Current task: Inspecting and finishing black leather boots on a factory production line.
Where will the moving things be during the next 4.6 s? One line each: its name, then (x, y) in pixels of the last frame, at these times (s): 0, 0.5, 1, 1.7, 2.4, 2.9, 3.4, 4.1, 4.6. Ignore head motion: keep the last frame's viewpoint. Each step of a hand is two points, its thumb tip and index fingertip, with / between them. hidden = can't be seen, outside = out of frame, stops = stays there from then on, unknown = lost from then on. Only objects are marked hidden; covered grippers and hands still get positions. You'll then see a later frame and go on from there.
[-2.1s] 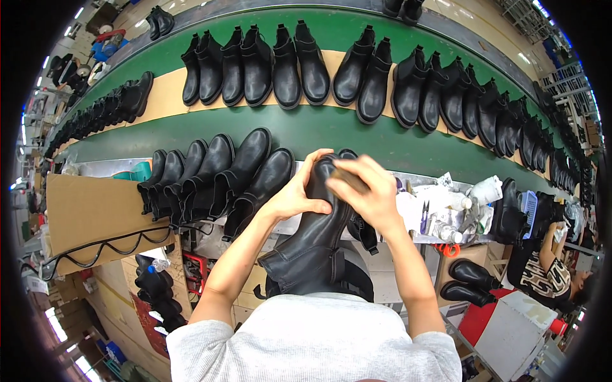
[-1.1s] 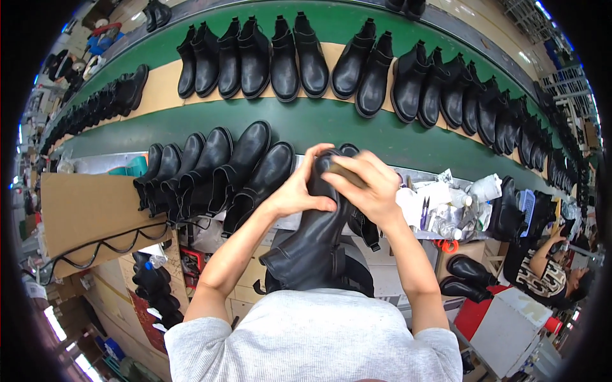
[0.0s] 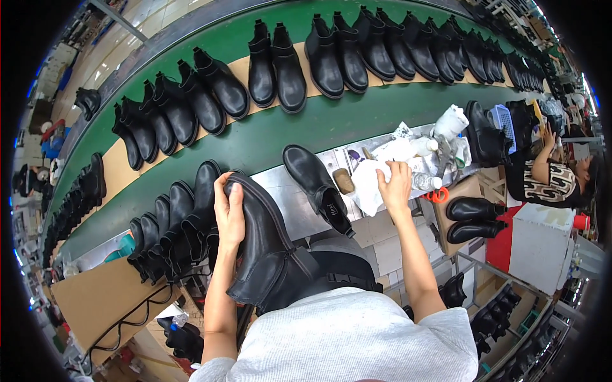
black leather ankle boot: (265, 248) (270, 246) (284, 237) (287, 236) (289, 236) (287, 242) (286, 242) (288, 242) (276, 243)
white cloth: (370, 186) (391, 198) (421, 208) (441, 202) (442, 194) (333, 250) (321, 241) (318, 229) (370, 165)
left hand: (240, 185)/(237, 174) (239, 179)/(244, 171) (261, 171)/(262, 158) (259, 159)/(271, 156) (248, 162)/(275, 156) (248, 171)/(265, 163) (247, 170)/(266, 161) (247, 171)/(267, 162) (227, 175)/(247, 168)
right hand: (379, 172)/(384, 165) (402, 195)/(403, 189) (413, 192)/(412, 189) (435, 184)/(435, 176) (441, 176)/(440, 168) (305, 199)/(296, 174) (304, 196)/(294, 176) (300, 192)/(293, 177) (396, 155)/(397, 140)

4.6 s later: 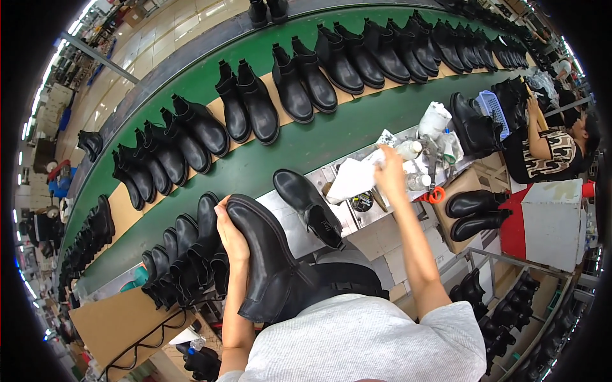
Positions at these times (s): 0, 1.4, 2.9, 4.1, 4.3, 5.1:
black leather ankle boot: (270, 263) (280, 251) (274, 257) (271, 254) stops
small white cloth: hidden (330, 223) (259, 207) (279, 231) (263, 210) (305, 230)
left hand: (217, 205)/(237, 196) (235, 192)/(252, 184) (229, 196)/(250, 188) (228, 196)/(251, 188) (231, 195)/(253, 187) (225, 196)/(248, 187)
right hand: (382, 163)/(380, 148) (325, 207)/(331, 202) (275, 224)/(255, 214) (289, 237)/(267, 225) (281, 229)/(257, 215) (321, 233)/(305, 226)

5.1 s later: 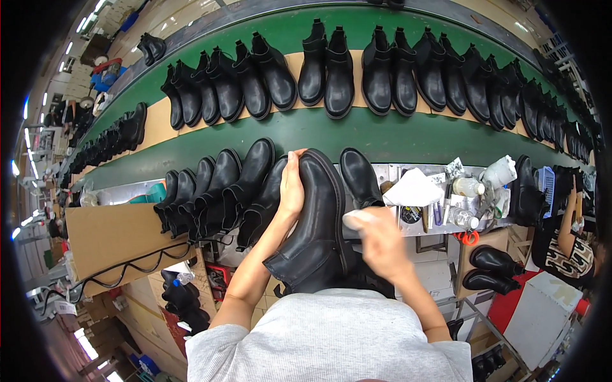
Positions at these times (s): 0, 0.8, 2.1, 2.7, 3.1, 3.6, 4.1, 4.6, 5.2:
black leather ankle boot: (312, 227) (305, 212) (336, 150) (300, 222) (303, 226) (289, 212) (317, 191) (320, 190) (316, 184)
black leather ankle boot: (361, 181) (351, 202) (376, 146) (386, 216) (377, 224) (409, 207) (376, 190) (357, 181) (350, 192)
small white cloth: (357, 220) (443, 198) stops
left hand: (290, 153)/(314, 153) (301, 191)/(317, 193) (318, 148)/(324, 157) (292, 171)/(332, 181) (314, 193)/(323, 182) (262, 192)/(312, 145) (332, 163)/(327, 165) (344, 210)/(327, 204) (337, 205)/(333, 204)
right hand: (373, 229)/(362, 216) (349, 208)/(367, 192) (394, 153)/(379, 159) (398, 192)/(372, 194) (379, 188)/(363, 202) (415, 192)/(380, 177) (376, 181)/(382, 177) (377, 182)/(368, 186) (378, 189)/(371, 188)

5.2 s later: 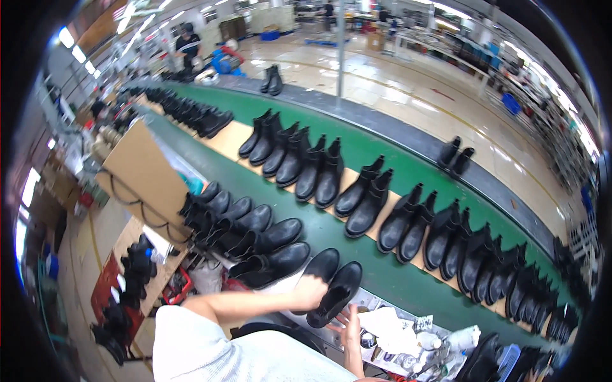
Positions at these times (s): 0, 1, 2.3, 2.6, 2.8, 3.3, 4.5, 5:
black leather ankle boot: (318, 272) (222, 113) (227, 127) stops
black leather ankle boot: (336, 293) (228, 117) (235, 131) stops
brown cleaning block: hidden hidden hidden (366, 320) (364, 316) (346, 304) (303, 308) (302, 301)
black leather ankle boot: hidden hidden (224, 111) (231, 69) (258, 85) (286, 303) (287, 293) (293, 295)
left hand: (318, 298)/(316, 296) (226, 128)/(226, 128) (206, 108)/(204, 107) (219, 67)/(223, 68) (234, 78)/(240, 78) (250, 301)/(266, 298) (263, 296)/(272, 307) (262, 301)/(273, 313)

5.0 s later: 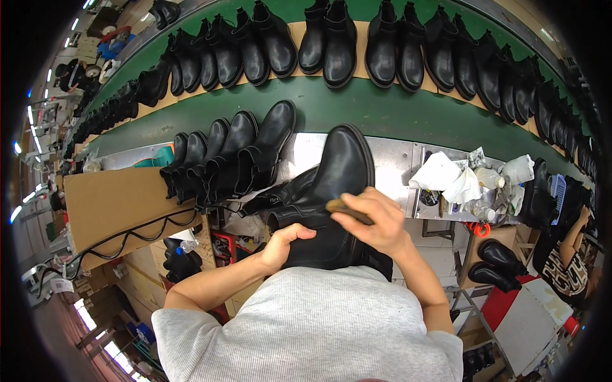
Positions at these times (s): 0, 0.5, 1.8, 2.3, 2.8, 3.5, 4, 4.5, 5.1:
brown cleaning block: (348, 210) (337, 211) (337, 218) (392, 172) (387, 172) (387, 172) hidden hidden hidden
black leather ankle boot: (330, 199) (324, 200) (323, 200) (309, 204) (318, 198) (321, 197) (211, 64) (97, 87) (134, 94)
left hand: (303, 230)/(322, 232) (307, 232)/(326, 233) (303, 238)/(322, 235) (290, 224)/(312, 221) (305, 229)/(324, 230) (315, 233)/(333, 231) (174, 111)/(167, 102) (103, 92)/(105, 92) (129, 113)/(129, 110)
right hand: (338, 216)/(348, 198) (340, 222)/(341, 206) (343, 231)/(341, 225) (392, 169)/(400, 161) (343, 208)/(342, 201) (348, 208)/(357, 183) (367, 163)/(376, 150) (340, 142)/(355, 135) (347, 145)/(360, 128)

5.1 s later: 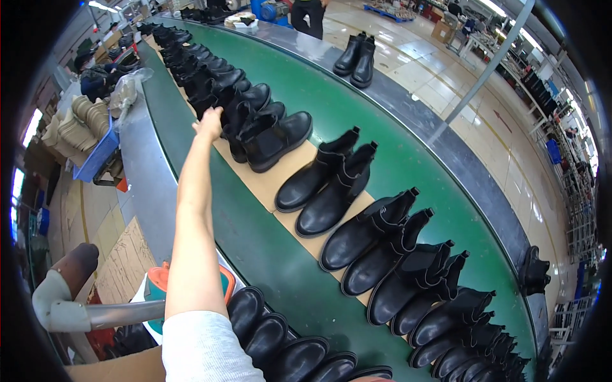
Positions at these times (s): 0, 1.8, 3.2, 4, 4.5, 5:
black leather ankle boot: (337, 191) outside outside outside outside outside
black leather ankle boot: (315, 171) outside outside outside outside outside
left hand: (215, 118)/(219, 111) outside outside outside outside outside
right hand: (373, 380)/(392, 373) outside outside outside outside outside

